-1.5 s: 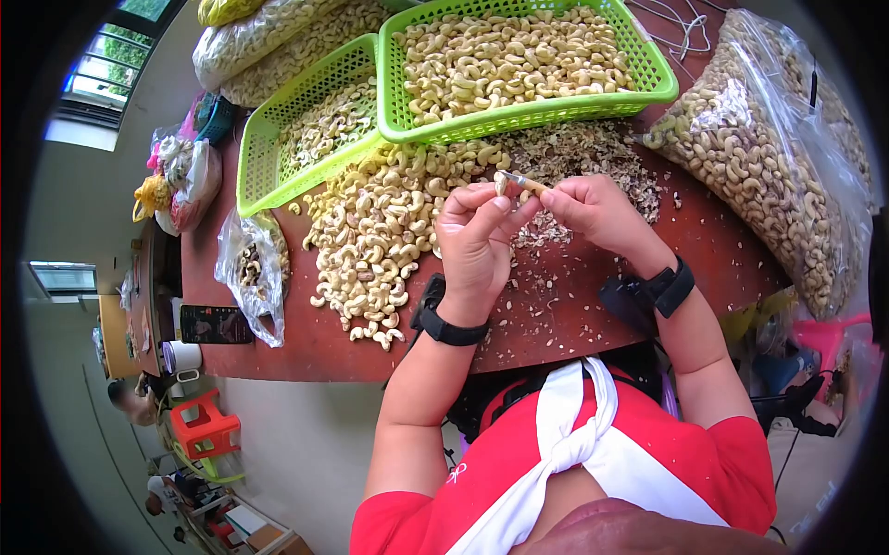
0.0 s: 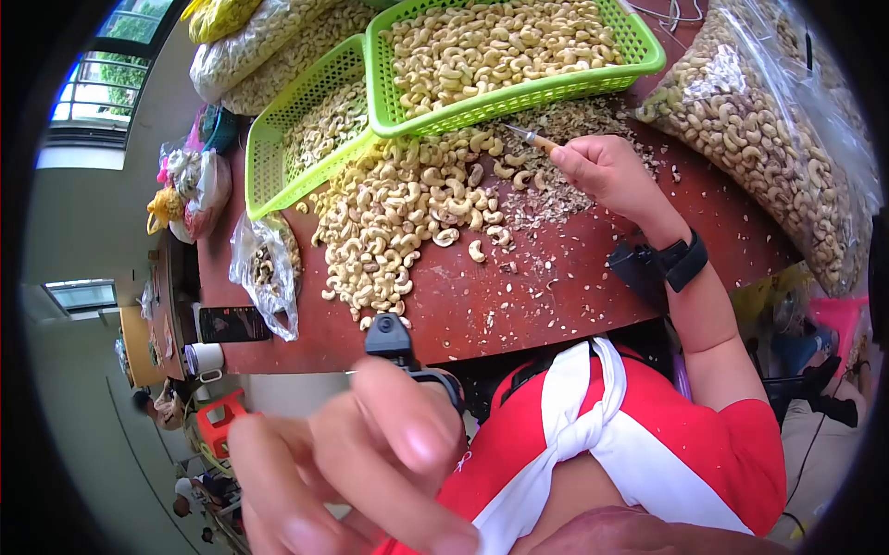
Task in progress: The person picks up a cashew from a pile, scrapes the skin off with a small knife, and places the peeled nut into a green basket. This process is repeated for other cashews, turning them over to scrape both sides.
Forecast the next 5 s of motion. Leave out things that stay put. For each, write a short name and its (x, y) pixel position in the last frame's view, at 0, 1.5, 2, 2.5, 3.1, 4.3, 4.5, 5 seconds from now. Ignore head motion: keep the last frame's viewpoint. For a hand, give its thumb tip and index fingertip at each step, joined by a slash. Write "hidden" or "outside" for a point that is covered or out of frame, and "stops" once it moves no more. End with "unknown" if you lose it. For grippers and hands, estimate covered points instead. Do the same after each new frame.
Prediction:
small knife with wooden handle: (539, 142) (527, 160) (530, 154) (525, 162) (528, 161) (507, 170) stops
cashew nut with dark skin patches: hidden hidden hidden hidden (458, 160) (483, 160) stops
left hand: outside (479, 186)/(476, 183) (440, 164)/(438, 163) (470, 186)/(466, 178) (450, 164)/(452, 141) (484, 173)/(486, 148) (482, 175)/(480, 155) (493, 171)/(488, 156)
right hand: (555, 151)/(579, 183) (538, 166)/(561, 192) (544, 166)/(565, 188) (538, 170)/(562, 194) (538, 165)/(559, 195) (518, 175)/(541, 204) stops

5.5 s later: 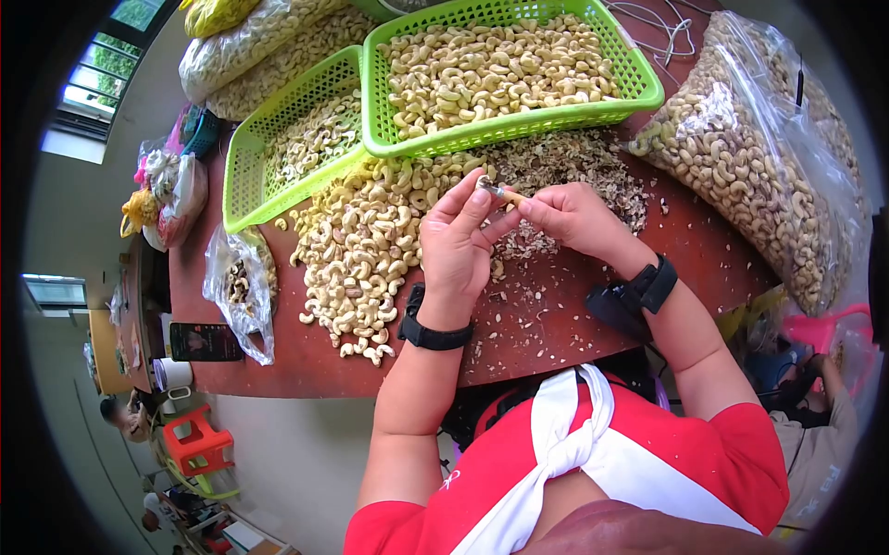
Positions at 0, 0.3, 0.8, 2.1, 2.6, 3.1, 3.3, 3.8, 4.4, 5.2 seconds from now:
right hand: (523, 206)/(531, 229) (525, 203)/(540, 231) (531, 197)/(540, 226) (529, 210)/(549, 239) (530, 206)/(545, 235) stops

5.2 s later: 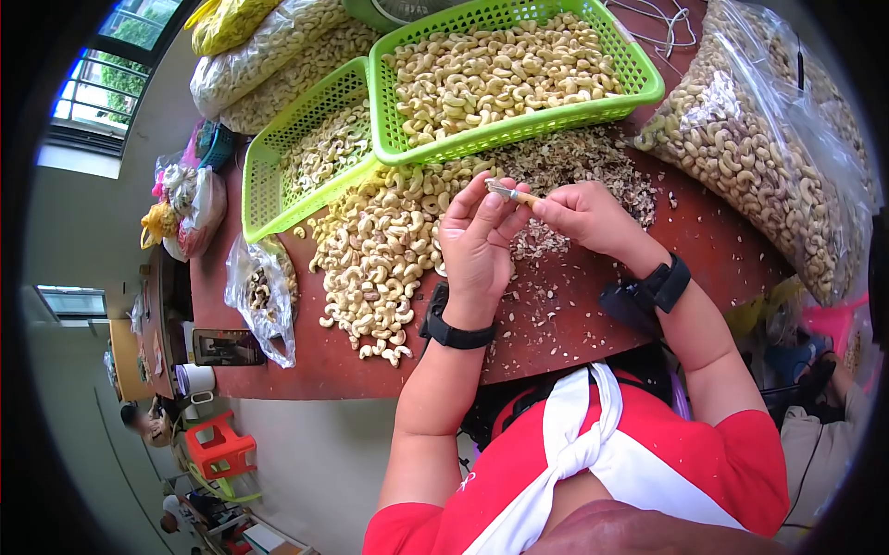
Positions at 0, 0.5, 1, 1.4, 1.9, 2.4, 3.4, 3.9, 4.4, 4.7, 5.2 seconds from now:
cashew nut with dark skin patches: (493, 186) (489, 184) (489, 183) (492, 185) (488, 184) (493, 187) (505, 189) (499, 189) (509, 195) stops
left hand: (493, 197)/(488, 176) (489, 197)/(486, 180) (487, 195)/(486, 181) (489, 197)/(487, 181) (487, 195)/(485, 182) (489, 196)/(484, 184) (499, 199)/(493, 187) (497, 200)/(491, 186) (498, 199)/(501, 184) (514, 209)/(509, 189) (502, 202)/(506, 190)
right hand: (536, 207)/(555, 230) (536, 206)/(556, 232) (532, 207)/(551, 236) (533, 206)/(550, 234) (531, 207)/(549, 235) (532, 205)/(545, 233) (537, 196)/(554, 228) stops

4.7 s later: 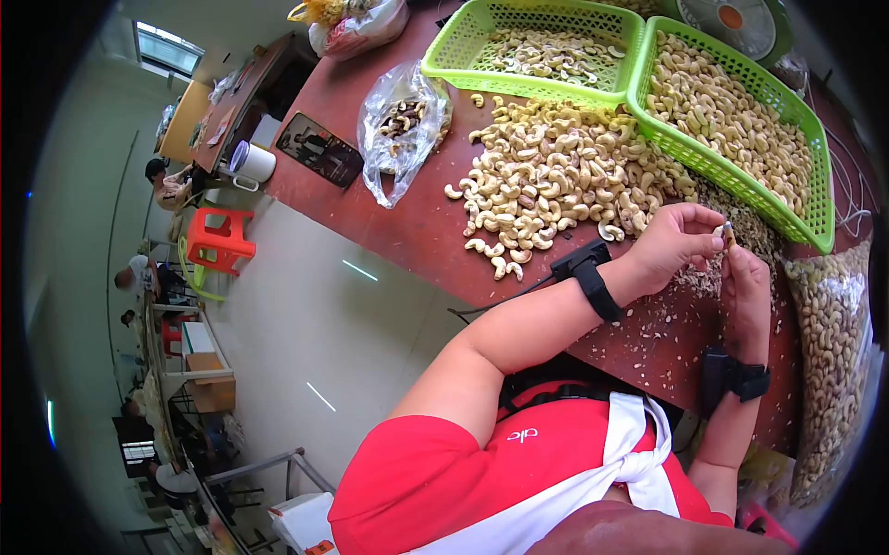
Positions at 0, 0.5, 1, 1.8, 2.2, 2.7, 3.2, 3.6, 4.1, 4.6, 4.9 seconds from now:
cashew nut with dark skin patches: (720, 230) (719, 227) (716, 228) (717, 214) (714, 206) (715, 211) (711, 216) (715, 215) (715, 217) (717, 210) (717, 208)
left hand: (718, 239)/(719, 222) (714, 227)/(718, 220) (715, 243)/(722, 215) (715, 231)/(721, 201) (712, 223)/(714, 191) (716, 229)/(716, 194) (711, 223)/(714, 197) (706, 214)/(707, 196) (711, 229)/(716, 202) (711, 221)/(717, 197) (712, 221)/(720, 198)
right hand: (737, 244)/(730, 272) (735, 246)/(728, 276) (734, 247)/(727, 278) (731, 253)/(723, 287) (727, 256)/(719, 287) (729, 253)/(722, 285) (726, 252)/(720, 283) (731, 251)/(721, 273) (727, 249)/(721, 279) (727, 254)/(722, 287) (727, 254)/(723, 286)

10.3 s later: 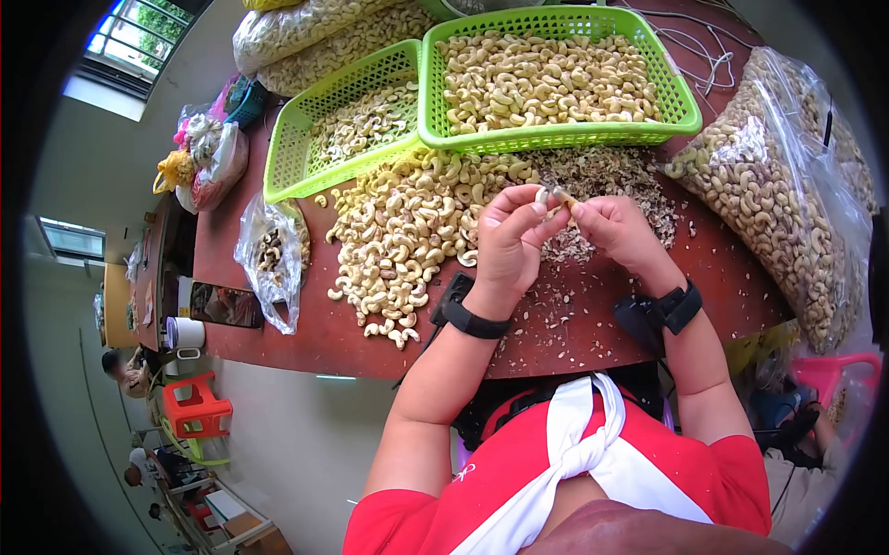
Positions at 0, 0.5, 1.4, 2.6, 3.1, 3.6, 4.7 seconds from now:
small knife with wooden handle: (567, 198) (559, 203) (568, 198) (595, 175) (585, 184) (568, 191) (565, 197)
left hand: (538, 204)/(537, 188) (530, 198)/(535, 183) (533, 197)/(541, 183) (493, 142)/(472, 123) (535, 197)/(529, 193) (520, 197)/(520, 184) (537, 212)/(535, 186)
right hand: (574, 209)/(586, 239) (572, 212)/(588, 243) (577, 206)/(590, 238) (602, 185)/(612, 217) (593, 191)/(605, 220) (578, 197)/(590, 226) (576, 202)/(589, 230)

